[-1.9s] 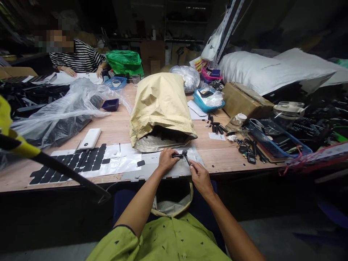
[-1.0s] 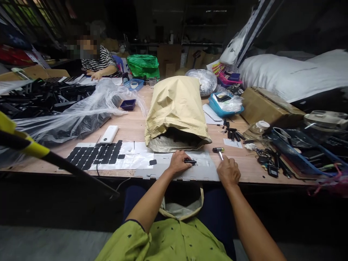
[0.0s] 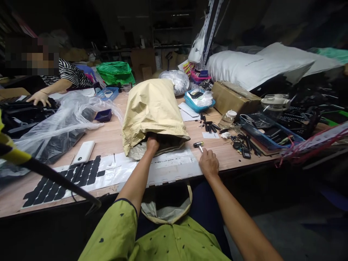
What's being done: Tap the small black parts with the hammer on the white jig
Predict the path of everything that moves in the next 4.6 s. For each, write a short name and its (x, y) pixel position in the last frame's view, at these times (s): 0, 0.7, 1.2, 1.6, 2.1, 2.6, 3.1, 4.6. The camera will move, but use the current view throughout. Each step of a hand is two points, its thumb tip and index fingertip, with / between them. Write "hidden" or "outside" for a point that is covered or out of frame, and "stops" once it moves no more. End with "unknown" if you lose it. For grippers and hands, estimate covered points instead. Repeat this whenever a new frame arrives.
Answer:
small metal hammer: (201, 148) (200, 148) (187, 158) (184, 162) (188, 158) (202, 149) stops
small black plastic part: hidden (172, 158) (175, 160) (176, 160) (177, 159) (176, 160) (169, 190) hidden
left hand: (158, 141)/(159, 136) (173, 160)/(173, 157) (176, 161)/(176, 158) (177, 161)/(177, 158) (177, 162)/(178, 158) (177, 163)/(178, 160) (168, 194)/(170, 189) (176, 161)/(176, 158)
right hand: (202, 154)/(202, 149) (203, 153)/(202, 149) (192, 164)/(187, 158) (188, 168)/(183, 162) (193, 165)/(188, 160) (205, 155)/(203, 150) stops

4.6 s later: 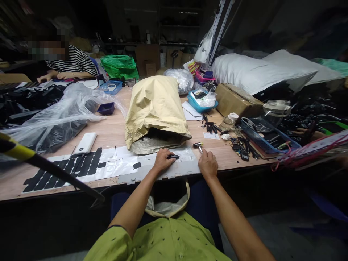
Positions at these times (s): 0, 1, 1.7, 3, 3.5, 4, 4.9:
small metal hammer: (200, 149) (185, 157) (201, 151) (200, 149) (200, 149) (199, 149) (185, 157)
small black plastic part: hidden hidden hidden hidden hidden (158, 151) (173, 155)
left hand: (175, 159)/(175, 156) (177, 158)/(177, 156) (177, 159)/(178, 156) (144, 139)/(144, 133) (149, 135)/(147, 138) (157, 154)/(157, 154) (173, 157)/(175, 154)
right hand: (202, 155)/(201, 150) (188, 166)/(183, 159) (205, 158)/(201, 152) (203, 156)/(202, 151) (202, 157)/(202, 151) (202, 156)/(202, 150) (189, 163)/(185, 158)

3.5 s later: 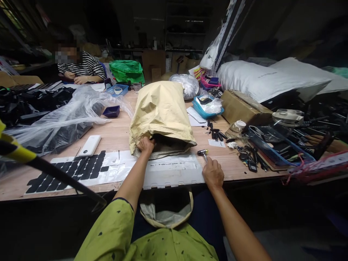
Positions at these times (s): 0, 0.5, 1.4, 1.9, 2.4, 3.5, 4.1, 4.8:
small metal hammer: (204, 156) (204, 156) (189, 164) (187, 163) (200, 160) (205, 157) (204, 157) (195, 164)
small black plastic part: hidden (162, 156) (177, 161) (178, 162) (179, 162) hidden hidden hidden
left hand: (153, 139)/(150, 141) (161, 159)/(160, 159) (177, 163)/(178, 160) (178, 164)/(179, 161) (179, 165)/(179, 161) (151, 148)/(158, 143) (171, 163)/(174, 159) (176, 166)/(178, 162)
right hand: (207, 164)/(206, 158) (207, 163)/(206, 157) (193, 171)/(189, 164) (190, 171)/(185, 164) (203, 168)/(199, 162) (207, 164)/(207, 159) (206, 164)/(206, 158) (199, 171)/(195, 165)

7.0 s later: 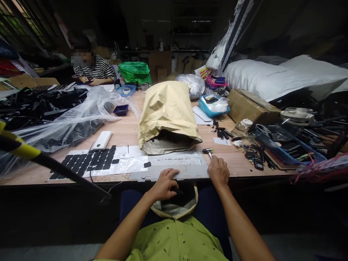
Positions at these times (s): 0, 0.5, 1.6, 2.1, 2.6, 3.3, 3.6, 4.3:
small metal hammer: (210, 154) (209, 155) (208, 155) (209, 155) (196, 161) (189, 165) (211, 158) (211, 154)
left hand: (176, 195)/(178, 190) (175, 144)/(174, 143) (177, 162)/(178, 159) (181, 162)/(182, 159) (181, 163)/(181, 160) (182, 163)/(183, 160) (182, 164)/(183, 162) (174, 192)/(176, 183)
right hand: (213, 162)/(212, 157) (211, 162)/(211, 157) (211, 162)/(210, 156) (212, 162)/(209, 156) (198, 169)/(195, 163) (192, 170)/(187, 164) (213, 164)/(210, 159) (214, 161)/(213, 156)

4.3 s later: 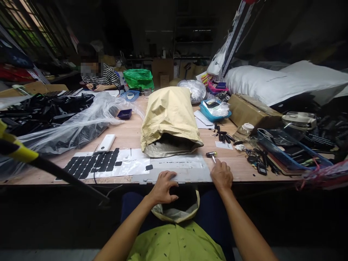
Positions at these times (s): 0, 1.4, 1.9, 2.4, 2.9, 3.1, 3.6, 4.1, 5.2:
small metal hammer: (213, 158) (214, 165) (213, 164) (211, 161) (210, 159) (210, 159) (211, 159) (212, 159) (190, 168)
right hand: (216, 165)/(215, 160) (217, 174)/(216, 166) (217, 173)/(215, 165) (214, 169)/(213, 162) (213, 168)/(212, 161) (213, 167)/(213, 160) (213, 166)/(213, 160) (213, 168)/(211, 161) (194, 177)/(189, 168)

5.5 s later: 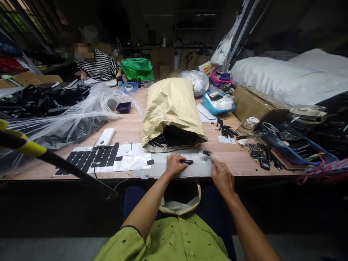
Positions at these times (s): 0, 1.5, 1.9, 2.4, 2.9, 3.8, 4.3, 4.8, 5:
small metal hammer: (210, 157) (212, 155) (211, 154) (206, 158) (197, 161) (210, 157) (217, 155) stops
small black plastic part: hidden hidden (182, 161) (184, 161) (186, 159) (187, 160) (183, 183) hidden hidden
left hand: (187, 165)/(187, 161) (166, 140)/(165, 141) (181, 162)/(181, 160) (184, 163)/(184, 160) (186, 163)/(186, 159) (187, 163)/(187, 159) (181, 187)/(183, 182) (172, 159)/(170, 157) (162, 143)/(160, 143)
right hand: (212, 165)/(209, 159) (214, 162)/(213, 156) (214, 162)/(213, 155) (209, 166)/(205, 158) (200, 170)/(195, 162) (213, 165)/(209, 159) (220, 161)/(217, 156) stops

